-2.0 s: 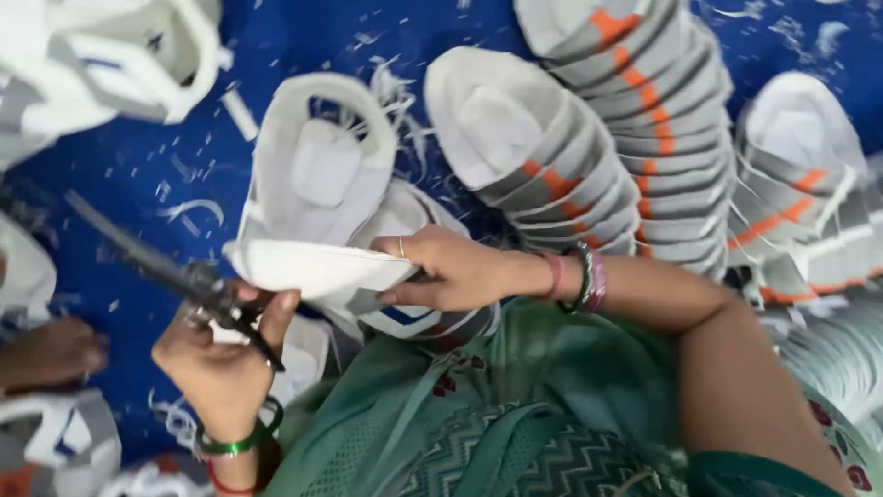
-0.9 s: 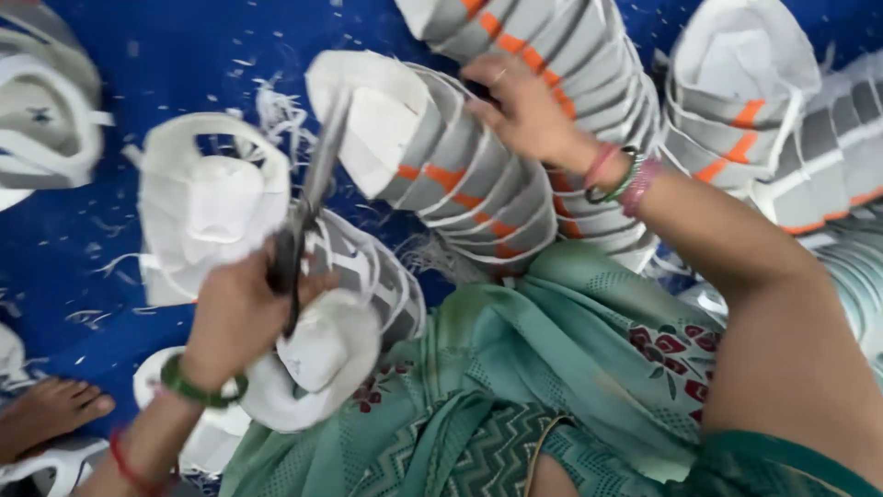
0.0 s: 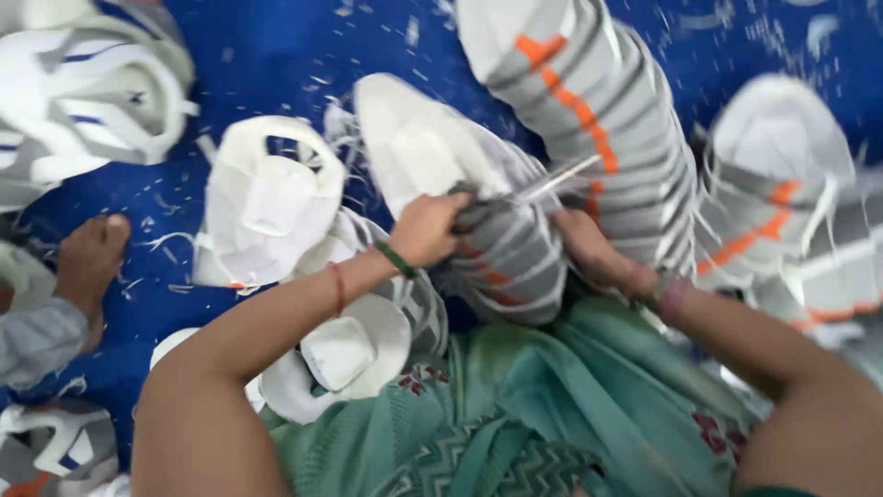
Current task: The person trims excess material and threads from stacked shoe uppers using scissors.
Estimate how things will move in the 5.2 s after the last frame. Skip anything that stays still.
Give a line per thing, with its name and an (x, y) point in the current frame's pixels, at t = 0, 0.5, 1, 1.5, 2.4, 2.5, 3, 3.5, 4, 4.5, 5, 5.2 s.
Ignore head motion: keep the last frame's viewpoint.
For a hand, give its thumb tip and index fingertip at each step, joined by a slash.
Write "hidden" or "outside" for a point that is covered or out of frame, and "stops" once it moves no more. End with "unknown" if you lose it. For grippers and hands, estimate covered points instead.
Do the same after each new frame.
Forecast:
large metal scissors: (510, 202) (294, 6) (317, 93) (302, 126) (302, 367) (322, 393) (337, 439) (101, 469) (117, 387) (120, 392) (287, 354) (283, 344)
white and grey shoe upper: (338, 353) (338, 353) (338, 353) (338, 353) (338, 353) (338, 353) (345, 385) (258, 408) (271, 305) (298, 297) (349, 217) (367, 195)
short stack of grey and orange shoe uppers: (469, 200) (251, 93) (258, 101) (271, 123) (169, 123) (169, 123) (286, 97) (243, 126) hidden hidden hidden hidden
left hand: (461, 236)/(465, 205) (303, 99)/(267, 81) (314, 139)/(282, 119) (326, 166)/(280, 141) (308, 411)/(285, 391) (308, 438)/(300, 399) (292, 446)/(294, 423) (214, 485)/(192, 464) (196, 451)/(232, 393) (240, 395)/(226, 348) (251, 391)/(221, 374) (242, 398)/(222, 369)
right hand: (550, 218)/(542, 220) outside (357, 4)/outside (387, 95)/(377, 88) (338, 204)/(313, 190) (257, 123)/(212, 91) (233, 115)/(187, 90) (298, 233)/(265, 236) (291, 261)/(280, 220) (303, 284)/(296, 233) (373, 215)/(377, 192) (386, 216)/(399, 185)

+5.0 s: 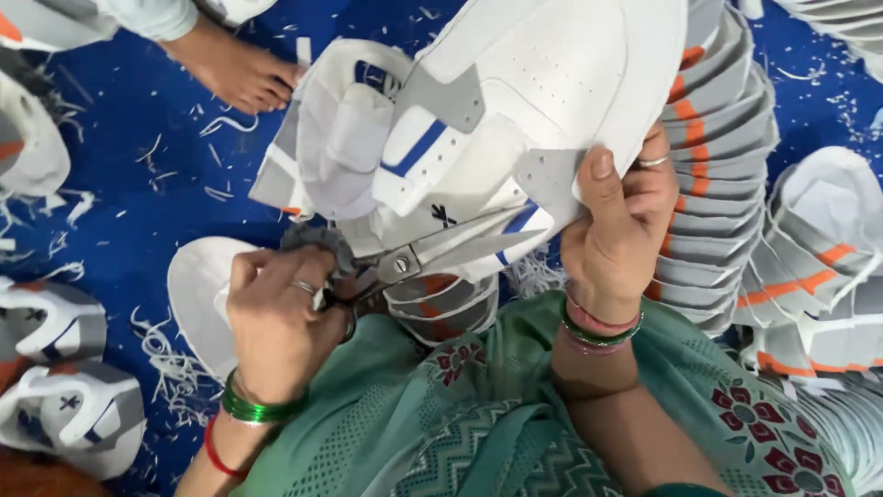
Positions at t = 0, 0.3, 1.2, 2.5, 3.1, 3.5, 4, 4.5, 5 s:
large metal scissors: (397, 265) (392, 252) (387, 236) (407, 222) (411, 219) (392, 236) (401, 228) (345, 177) (313, 140)
white and grey shoe upper: (510, 138) (544, 120) (525, 131) (533, 144) (602, 112) (573, 115) (552, 123) (496, 207) (490, 212)
left hand: (346, 292)/(327, 265) (332, 295)/(327, 259) (321, 276)/(320, 254) (397, 257)/(367, 224) (339, 257)/(334, 202) (338, 285)/(333, 257) (333, 277)/(330, 244) (415, 255)/(377, 202) (395, 234)/(378, 215)
right hand: (599, 153)/(605, 127) (615, 159)/(639, 128) (587, 152)/(592, 109) (588, 183)/(600, 142) (632, 195)/(662, 166) (621, 195)/(654, 147) (629, 158)/(646, 105) (621, 143)/(579, 149) (632, 152)/(604, 173)

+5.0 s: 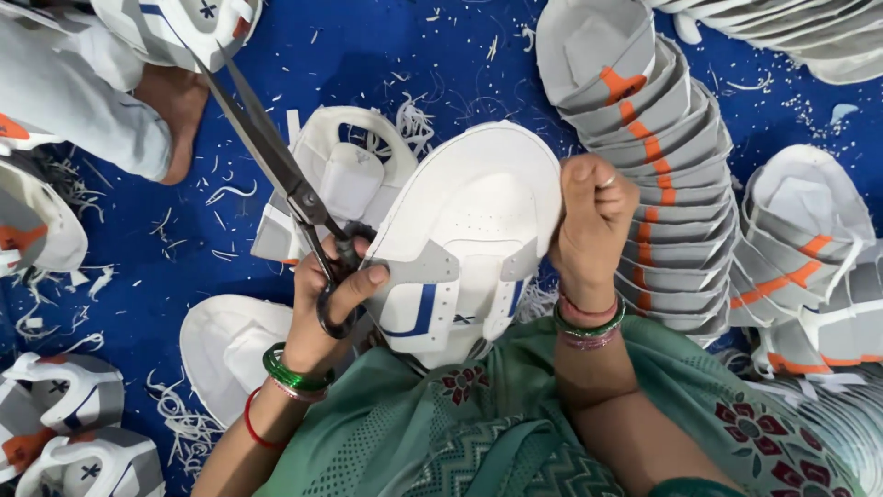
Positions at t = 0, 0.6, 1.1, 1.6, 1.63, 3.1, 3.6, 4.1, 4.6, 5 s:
large metal scissors: (306, 204) (262, 214) (173, 239) (205, 239) (204, 236) (194, 244) (219, 249) (174, 233) (223, 231) (269, 228)
white and grey shoe upper: (469, 246) (409, 312) hidden hidden hidden hidden hidden hidden hidden hidden
white and grey shoe upper: (352, 173) (352, 173) (352, 173) (352, 173) (350, 208) (260, 230) (263, 235) (204, 237) (296, 242) (307, 187)
left hand: (385, 276)/(369, 261) (334, 280)/(319, 261) (258, 267)/(245, 251) (279, 268)/(250, 266) (276, 265)/(248, 268) (305, 276)/(291, 247) (328, 284)/(314, 257) (260, 262)/(271, 228) (311, 272)/(317, 266) (331, 266)/(318, 274)
right hand: (578, 176)/(559, 197) (445, 290)/(438, 274) unknown

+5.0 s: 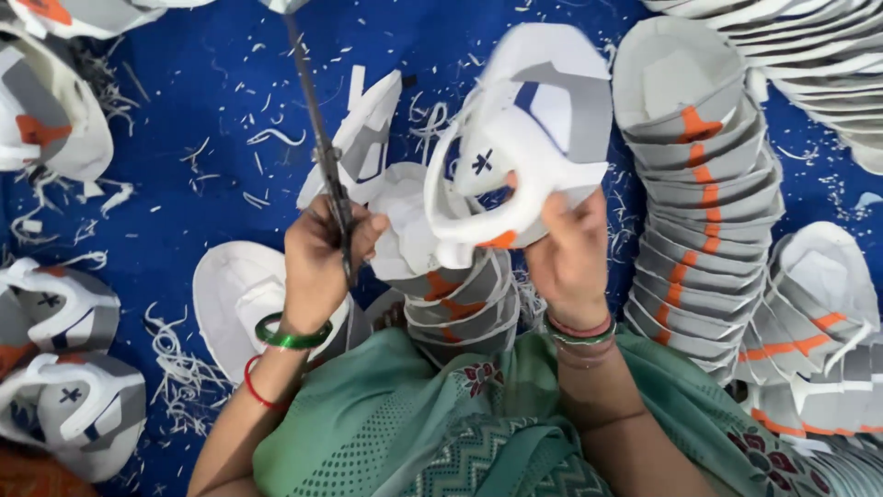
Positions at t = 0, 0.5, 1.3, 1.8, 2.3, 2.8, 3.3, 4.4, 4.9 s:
large metal scissors: (328, 163) (247, 148) (243, 150) (438, 220) (264, 165) (256, 180) (250, 189) (242, 171) (295, 166)
white and grey shoe upper: (521, 138) (405, 147) (592, 149) (594, 156) stops
white and grey shoe upper: (359, 138) (359, 138) (359, 138) (366, 124) (437, 155) (450, 162) (425, 168) (417, 168) (444, 186)
left hand: (384, 221)/(363, 225) (348, 188)/(328, 199) (317, 175)/(288, 159) (378, 218)/(378, 206) (353, 217)/(353, 188) (367, 239)/(367, 188) (361, 252)/(361, 206) (338, 227)/(349, 185) (393, 236)/(380, 223)
right hand: (556, 200)/(544, 161) (445, 282)/(424, 250) (585, 226)/(574, 216) (505, 178)/(499, 160) (511, 196)/(491, 156) (521, 213)/(528, 185) (516, 210)/(543, 154) (485, 222)/(493, 168) (515, 203)/(533, 182)

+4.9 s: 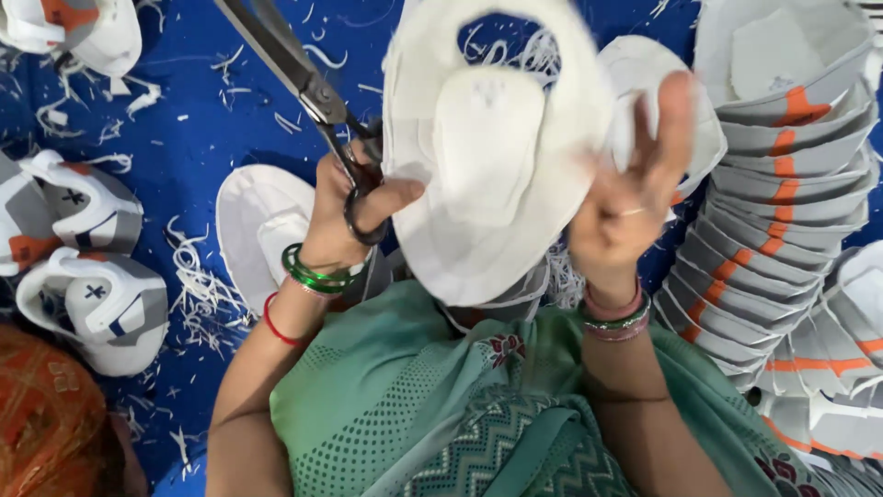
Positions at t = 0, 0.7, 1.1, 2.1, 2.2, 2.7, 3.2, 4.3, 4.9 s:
large metal scissors: (322, 101) (267, 149) (453, 203) (305, 136) (253, 140) (48, 205) (43, 216) (56, 198) outside
white and grey shoe upper: (490, 145) (452, 98) (795, 7) hidden hidden hidden hidden hidden hidden
white and grey shoe upper: hidden hidden hidden hidden hidden hidden hidden outside (426, 46)
white and grey shoe upper: hidden hidden hidden outside outside outside outside (243, 88) (243, 88)
white and grey shoe upper: (66, 28) (66, 28) (66, 28) (66, 28) (66, 28) (66, 28) (66, 28) outside (76, 55)
left hand: (422, 194)/(409, 178) (376, 172)/(339, 151) (474, 194)/(475, 149) (359, 151)/(337, 118) (301, 147)/(273, 124) (96, 174)/(54, 184) (81, 189)/(27, 202) (98, 177)/(44, 191) (73, 180)/(80, 185)
right hand: (570, 176)/(600, 155) (630, 133)/(580, 105) (829, 39)/outside (799, 142)/(819, 127) (675, 85)/(689, 58) (125, 54)/outside (153, 16)/outside outside (576, 158)/(533, 170)

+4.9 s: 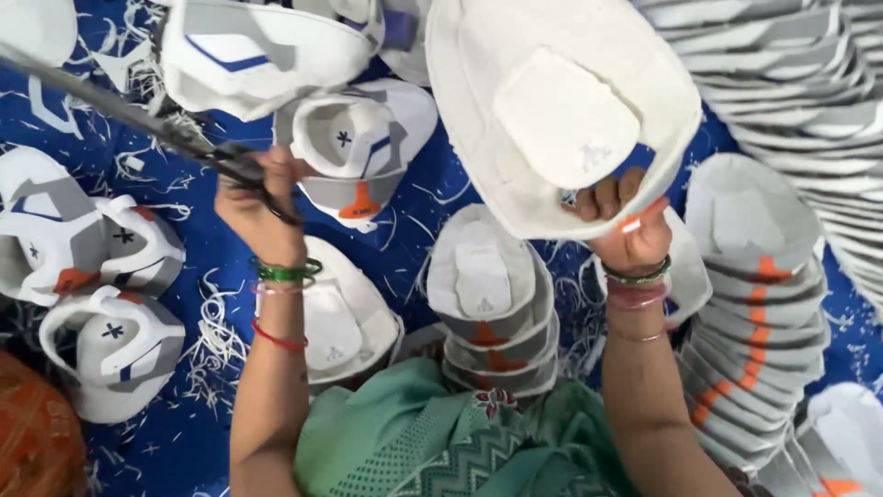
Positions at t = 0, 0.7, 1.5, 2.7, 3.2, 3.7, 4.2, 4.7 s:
large metal scissors: (193, 144) (433, 161) (444, 197) (501, 233) (529, 245) (485, 205) (496, 189) (469, 228)
white and grey shoe upper: (563, 110) (559, 214) (578, 221) (605, 231) (592, 219) (605, 228) (609, 219) (833, 248)
left hand: (276, 153)/(271, 160) (486, 242)/(499, 215) (517, 261)/(513, 216) (464, 231)/(476, 209) (474, 237)/(478, 230) (524, 264)/(510, 250) (517, 223)/(517, 242) (473, 231)/(480, 231)
right hand: (668, 205)/(630, 211) (618, 275)/(612, 240) (620, 293)/(635, 262) (640, 285)/(657, 247) (632, 286)/(650, 254) (687, 272)/(684, 237) (664, 252)/(659, 218) (815, 264)/(821, 260)

